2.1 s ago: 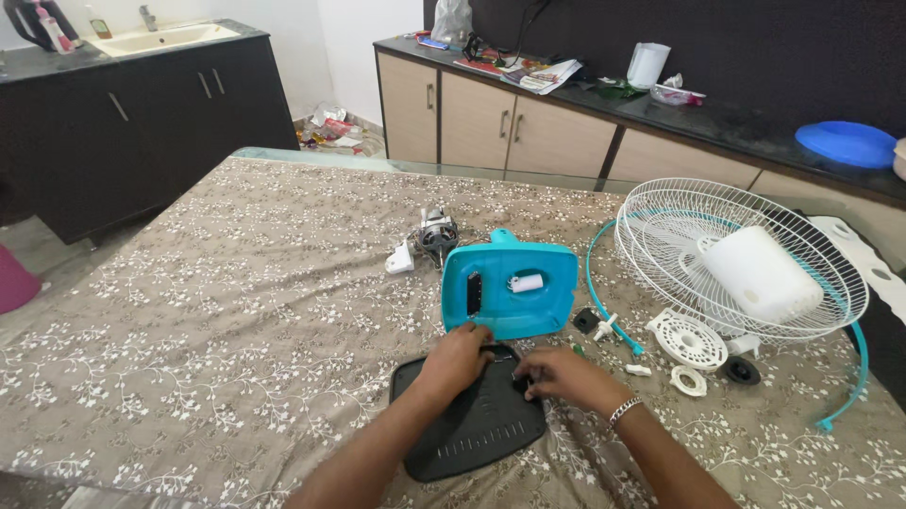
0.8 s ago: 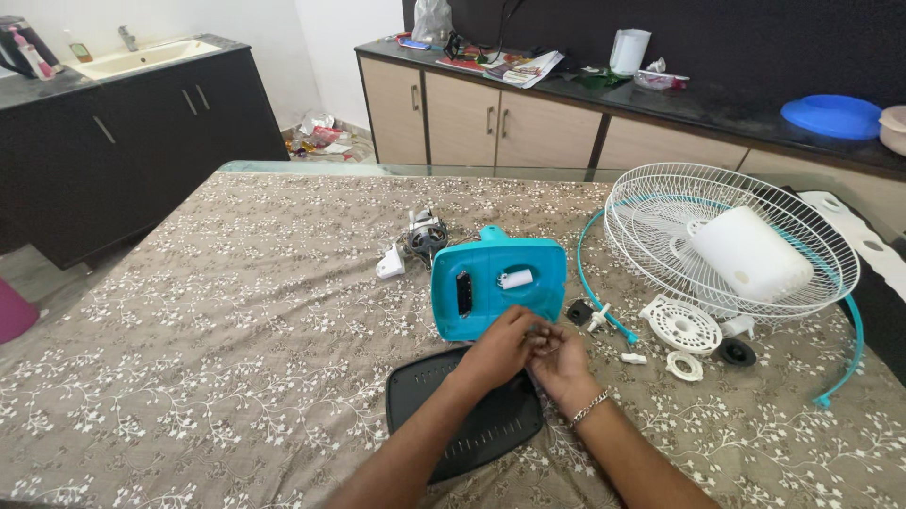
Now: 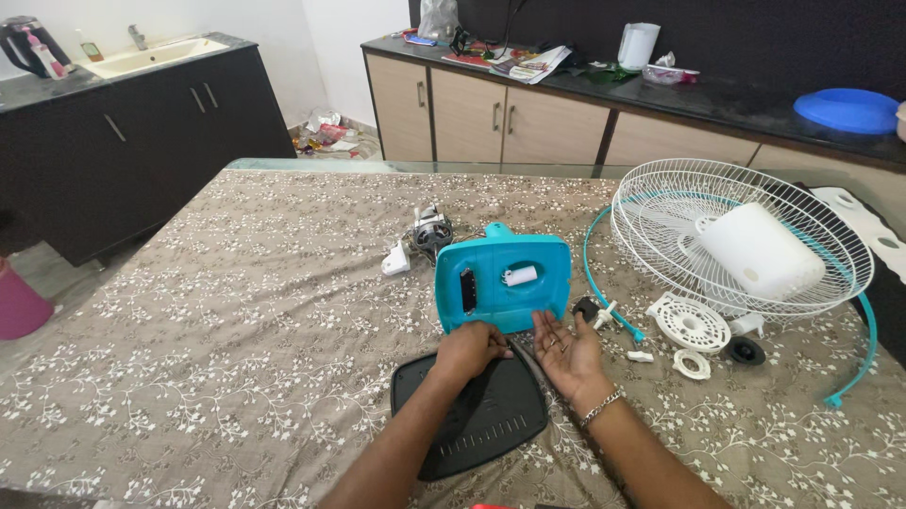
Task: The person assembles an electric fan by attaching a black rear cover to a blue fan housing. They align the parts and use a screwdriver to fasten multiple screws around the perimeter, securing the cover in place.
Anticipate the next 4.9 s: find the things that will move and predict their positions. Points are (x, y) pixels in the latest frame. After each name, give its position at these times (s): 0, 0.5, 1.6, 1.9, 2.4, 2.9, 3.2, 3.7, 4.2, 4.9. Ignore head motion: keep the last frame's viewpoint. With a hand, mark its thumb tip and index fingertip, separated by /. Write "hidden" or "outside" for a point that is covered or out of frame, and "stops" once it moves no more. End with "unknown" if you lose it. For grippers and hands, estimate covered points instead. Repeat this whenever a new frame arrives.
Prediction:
black plastic vented cover: (470, 411) (470, 411) (470, 411) (470, 411) (471, 410) (468, 405) (476, 334) (505, 269) (506, 289) (501, 286)
left hand: (511, 357)/(499, 347) (509, 352)/(496, 339) (535, 353)/(535, 336) (520, 356)/(519, 346) (410, 367)/(396, 342) (415, 360)/(413, 349) (415, 329)/(419, 314) (434, 295)/(409, 241) (442, 296)/(436, 289) (434, 290)/(436, 277)
right hand: (580, 313)/(548, 314) (572, 314)/(540, 317) (586, 333)/(591, 334) (587, 341)/(594, 345) (527, 389)/(541, 376) (514, 389)/(529, 364) (585, 308)/(525, 349) (583, 291)/(578, 266) (569, 294)/(575, 273) (558, 290)/(563, 274)

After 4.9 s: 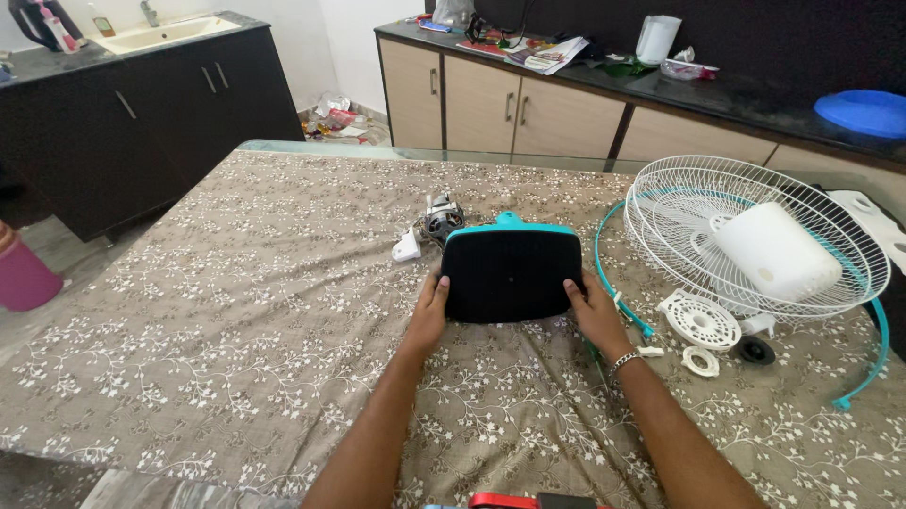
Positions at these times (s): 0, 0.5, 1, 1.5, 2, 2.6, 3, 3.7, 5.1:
black plastic vented cover: (511, 277) (493, 288) stops
blue fan housing: (511, 263) (495, 270) (492, 271) (493, 269) (504, 265) (489, 266) (507, 269) (509, 284) (492, 265)
left hand: (444, 279)/(445, 266) (433, 261)/(438, 254) (443, 252)/(441, 246) (454, 269)/(440, 250) (462, 330)/(446, 287) (489, 250)/(457, 214) (555, 272)/(534, 231) (551, 292)/(541, 247) (551, 277)/(544, 236)
right hand: (568, 283)/(572, 267) (563, 265)/(568, 257) (554, 252)/(555, 245) (531, 317)/(548, 260) (544, 321)/(548, 278) (547, 310)/(542, 284) (577, 311)/(574, 297) (604, 359)/(606, 351) (562, 261)/(555, 255)

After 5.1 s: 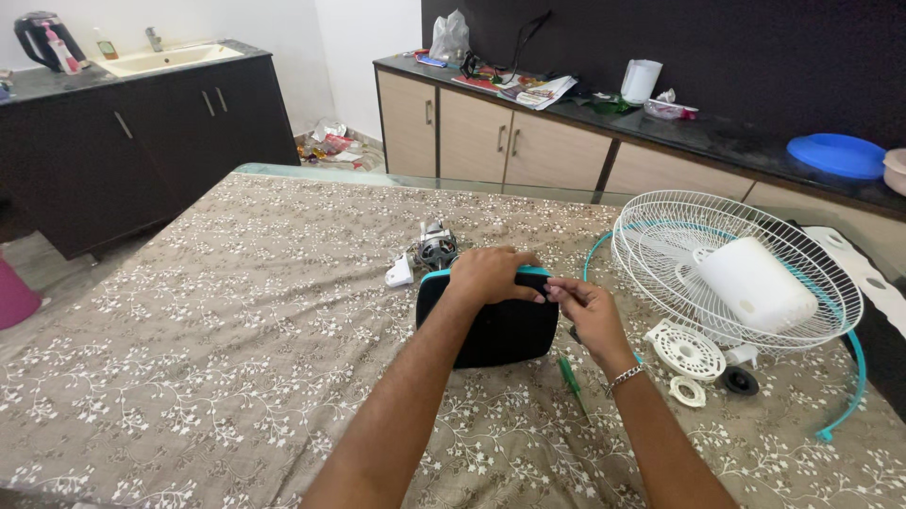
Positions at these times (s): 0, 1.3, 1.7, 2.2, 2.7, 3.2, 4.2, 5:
green-handled screwdriver: (571, 378) (571, 378) (571, 378) (571, 378) (571, 378) (570, 369) (584, 309) (576, 313)
left hand: (542, 307)/(536, 266) (540, 307)/(534, 265) (541, 308)/(534, 267) (544, 307)/(534, 266) (547, 306)/(553, 279) (554, 296)/(547, 282) (547, 293)/(546, 273) (545, 289)/(544, 277)
right hand: (553, 291)/(547, 284) (548, 290)/(552, 284) (548, 282)/(553, 284) (551, 284)/(560, 286) (562, 339)/(578, 340) (559, 384)/(578, 364) (579, 315)/(592, 306) (564, 315)/(577, 307)

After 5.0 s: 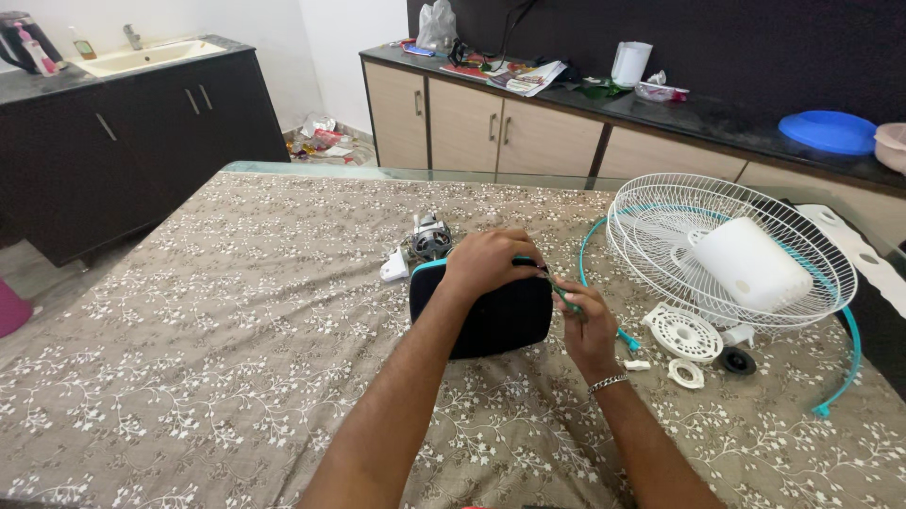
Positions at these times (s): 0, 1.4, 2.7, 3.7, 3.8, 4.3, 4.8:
green-handled screwdriver: (568, 298) (569, 297) (560, 285) (559, 285) (561, 286) (558, 284) (553, 285)
right hand: (558, 301)/(571, 293) (557, 309)/(556, 291) (565, 305)/(564, 292) (561, 304)/(566, 290) (564, 304)/(569, 286) (562, 306)/(562, 286) (555, 306)/(547, 292)

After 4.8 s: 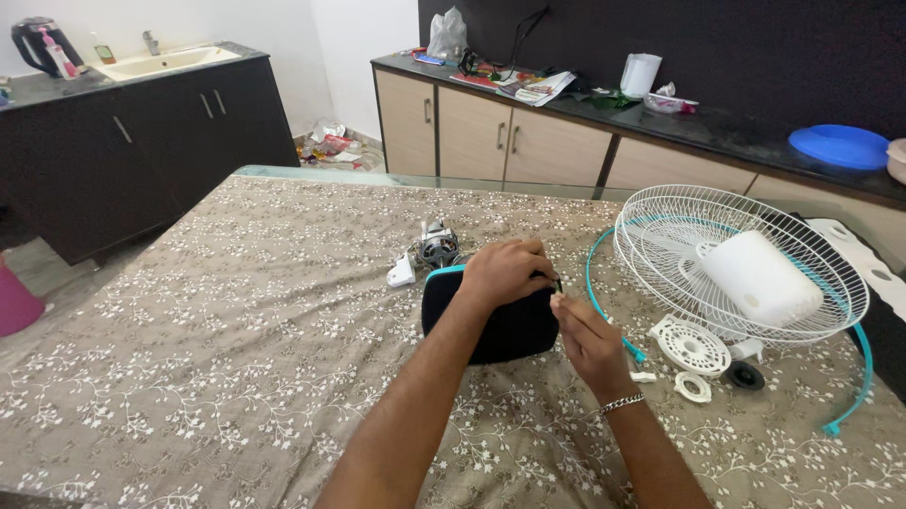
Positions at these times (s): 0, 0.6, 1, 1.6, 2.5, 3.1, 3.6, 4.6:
green-handled screwdriver: (559, 296) (571, 293) (574, 302) (611, 323) (603, 365) (573, 334) (523, 337) (503, 348)
left hand: (548, 283)/(548, 277) (549, 284)/(549, 274) (548, 284)/(548, 277) (554, 285)/(551, 277) (562, 263)/(549, 262) (448, 293)/(421, 266) (464, 327)/(452, 302) outside/(503, 499)
right hand: (561, 317)/(554, 303) (583, 309)/(581, 293) (559, 302)/(575, 294) (596, 330)/(598, 329) (593, 381)/(597, 377) (554, 341)/(555, 338) (499, 345)/(497, 340) (487, 353)/(488, 358)

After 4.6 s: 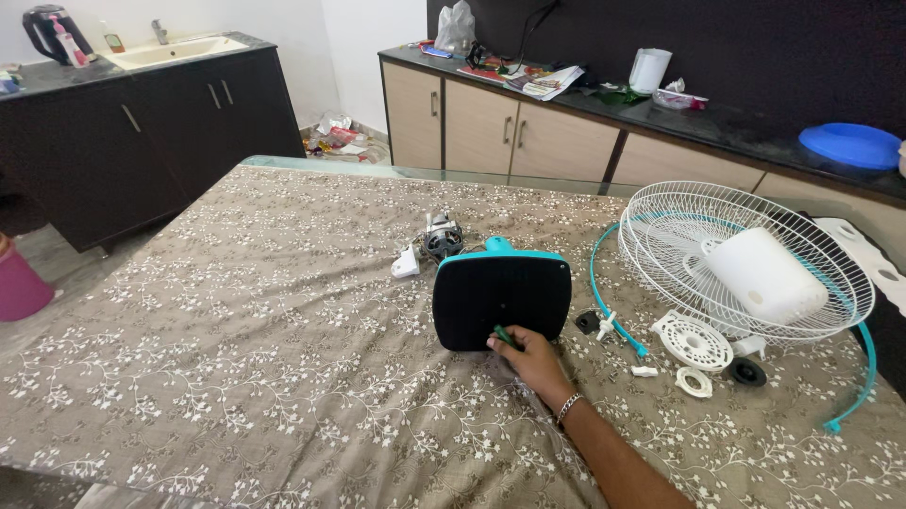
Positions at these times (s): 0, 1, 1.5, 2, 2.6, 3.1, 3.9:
black plastic vented cover: (501, 303) (503, 304) (503, 305) (501, 306) (506, 300) (513, 266) (513, 269)
blue fan housing: (501, 284) (502, 286) (503, 286) (501, 288) (505, 282) (501, 252) (502, 255)
small silver screw: (562, 267) (563, 265) (564, 267) (562, 268) (567, 266) (546, 202) (546, 207)
left hand: outside/(506, 484) outside outside/(493, 492) (463, 417)/(452, 391) (469, 312)/(461, 298) (482, 299)/(481, 298) (483, 304)/(480, 301)

